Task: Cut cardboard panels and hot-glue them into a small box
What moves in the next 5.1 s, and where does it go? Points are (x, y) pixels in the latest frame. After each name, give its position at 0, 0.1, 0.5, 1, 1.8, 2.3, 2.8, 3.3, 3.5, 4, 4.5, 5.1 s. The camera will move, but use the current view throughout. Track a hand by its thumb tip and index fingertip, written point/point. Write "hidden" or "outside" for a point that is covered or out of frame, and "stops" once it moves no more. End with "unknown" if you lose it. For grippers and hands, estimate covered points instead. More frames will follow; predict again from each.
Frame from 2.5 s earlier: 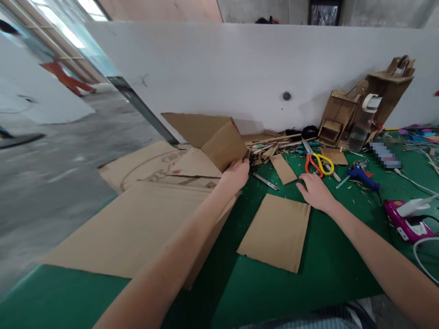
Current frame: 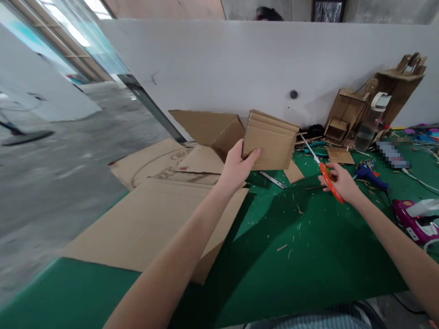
small rectangular cardboard panel: (271, 142) (270, 143) (273, 144) (275, 146) (281, 153) (280, 153) (278, 152) (279, 152) (277, 151) (279, 153) (281, 149) (281, 149)
orange and yellow scissors: (324, 171) (322, 174) (314, 188) (313, 189) (315, 193) (312, 194) (310, 191) (313, 191) (313, 190) (314, 192) (314, 191) (316, 189)
left hand: (260, 150)/(258, 143) (259, 150)/(257, 145) (262, 153)/(258, 154) (267, 158)/(257, 163) (274, 163)/(262, 169) (271, 163)/(260, 168) (270, 162)/(262, 167) (270, 160)/(264, 162) (266, 156)/(262, 157) (268, 158)/(261, 162) stops

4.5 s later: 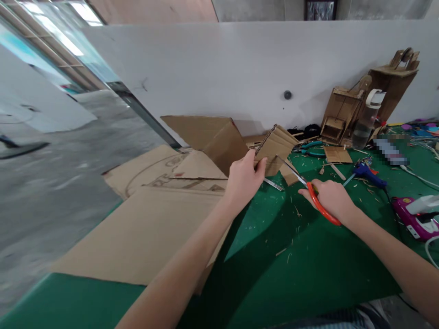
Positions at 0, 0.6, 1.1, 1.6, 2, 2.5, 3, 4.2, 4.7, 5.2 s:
small rectangular cardboard panel: (276, 151) (277, 151) (276, 151) (277, 151) (281, 153) (283, 155) (281, 155) (250, 141) (259, 146) (275, 157)
orange and yellow scissors: (312, 192) (314, 190) (315, 190) (317, 189) (314, 189) (317, 189) (316, 191) (321, 189) (319, 159) (319, 154)
left hand: (263, 160)/(257, 166) (264, 159)/(258, 166) (266, 161)/(261, 164) (266, 162)/(264, 158) (273, 166)/(264, 174) (274, 167)/(263, 174) (272, 168)/(265, 175) (247, 154)/(242, 147) (253, 155)/(250, 150) (268, 163)/(269, 158)
right hand: (299, 190)/(313, 194) (298, 185)/(310, 201) (302, 182)/(308, 200) (308, 177)/(309, 199) (305, 189)/(320, 189) (300, 189)/(316, 198) (303, 181)/(305, 197) (309, 181)/(311, 194) (321, 165)/(319, 155) (287, 160)/(280, 157)

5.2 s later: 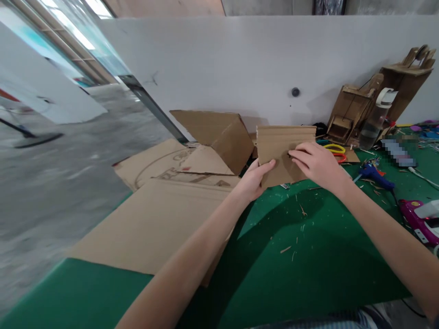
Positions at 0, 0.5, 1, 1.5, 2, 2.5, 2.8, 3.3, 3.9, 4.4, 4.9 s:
small rectangular cardboard panel: (284, 154) (291, 157) (288, 154) (292, 148) (292, 160) (287, 163) (290, 164) (301, 176) (302, 181) (302, 173) (304, 181)
left hand: (276, 160)/(277, 155) (285, 161)/(287, 154) (276, 157)/(276, 153) (292, 171)/(289, 148) (281, 161)/(284, 159) (277, 166)/(277, 171) (277, 165)/(278, 171) (287, 172)/(288, 177) (291, 179)/(292, 179) (290, 173)/(291, 177) (294, 179)/(296, 182)
right hand: (296, 158)/(289, 154) (301, 158)/(297, 159) (313, 150)/(308, 152) (296, 155)/(288, 147) (295, 160)/(291, 152) (287, 170)/(282, 162) (292, 170)/(288, 164) (308, 176)/(307, 172) (308, 177)/(308, 174) (304, 182)/(301, 173) (314, 170)/(313, 168)

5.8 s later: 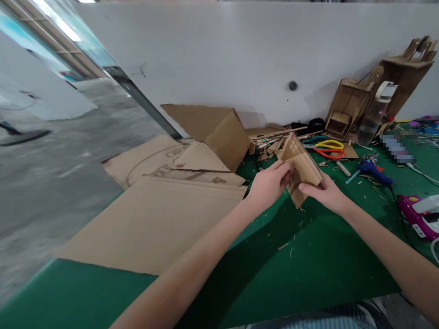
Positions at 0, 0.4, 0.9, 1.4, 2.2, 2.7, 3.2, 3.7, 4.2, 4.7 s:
left hand: (287, 174)/(291, 175) (291, 177)/(294, 177) (298, 194)/(306, 169) unknown
right hand: (298, 187)/(294, 169) (305, 189)/(296, 173) (307, 180)/(302, 171) (312, 172)/(312, 167) (310, 178)/(303, 165) (307, 183)/(303, 172) (304, 188)/(300, 173) (300, 193)/(297, 167) (303, 189)/(299, 169) (307, 193)/(297, 170)

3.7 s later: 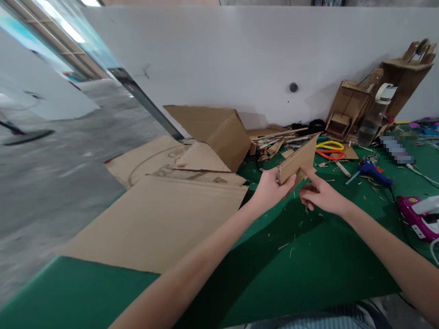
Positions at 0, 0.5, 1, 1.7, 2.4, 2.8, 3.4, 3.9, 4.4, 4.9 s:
small rectangular cardboard panel: (298, 163) (301, 164) (305, 167) (305, 165) (308, 167) (293, 155) (284, 159) (282, 158) (290, 163) (292, 169)
short white hot-glue stick: (343, 169) (343, 169) (343, 169) (343, 169) (343, 169) (341, 168) (340, 167) (331, 142) (314, 173) (314, 177)
left hand: (296, 176)/(293, 177) (298, 179)/(300, 175) (299, 180)/(304, 172) (298, 179)/(303, 169) (301, 179)/(306, 169) (291, 169)/(290, 159) (282, 162)/(280, 154) (278, 161)/(272, 155) (289, 168)/(289, 158) (293, 171)/(294, 162)
right hand: (300, 193)/(297, 167) (303, 190)/(299, 169) (307, 194)/(297, 171) (299, 184)/(293, 171) (306, 171)/(300, 173) (319, 171)/(321, 170) (348, 172)/(350, 172) (324, 156)/(324, 155) (303, 173)/(299, 170) (306, 177)/(302, 177)

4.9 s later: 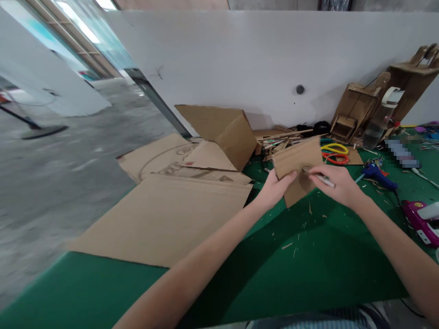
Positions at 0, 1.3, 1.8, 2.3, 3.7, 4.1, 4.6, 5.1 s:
small rectangular cardboard panel: (298, 169) (305, 167) (311, 169) (311, 166) (286, 150) (283, 147) stops
short white hot-glue stick: (320, 177) (309, 175) (315, 177) (316, 178) (351, 157) stops
folded cardboard box section: (217, 137) (217, 137) (217, 137) (217, 137) (217, 137) (217, 137) (217, 137) (214, 106)
left hand: (299, 171)/(300, 162) (299, 179)/(303, 165) (301, 185)/(312, 168) (300, 181)/(308, 164) (279, 159)/(295, 156) (277, 166)/(288, 147) (235, 132)/(204, 118) (245, 136)/(244, 130)
right hand: (312, 178)/(308, 178) (306, 172)/(312, 179) (308, 178)/(306, 178) (314, 172)/(314, 185) (319, 182)/(317, 184) (321, 180)/(318, 181) (311, 183)/(308, 174) (317, 173)/(320, 165)

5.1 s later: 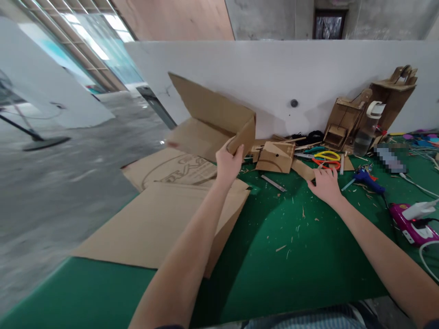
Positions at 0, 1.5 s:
folded cardboard box section: (214, 122) (288, 168)
left hand: (242, 147)/(241, 141) (268, 250)/(283, 210)
right hand: (310, 180)/(313, 172) (300, 236)/(297, 216)

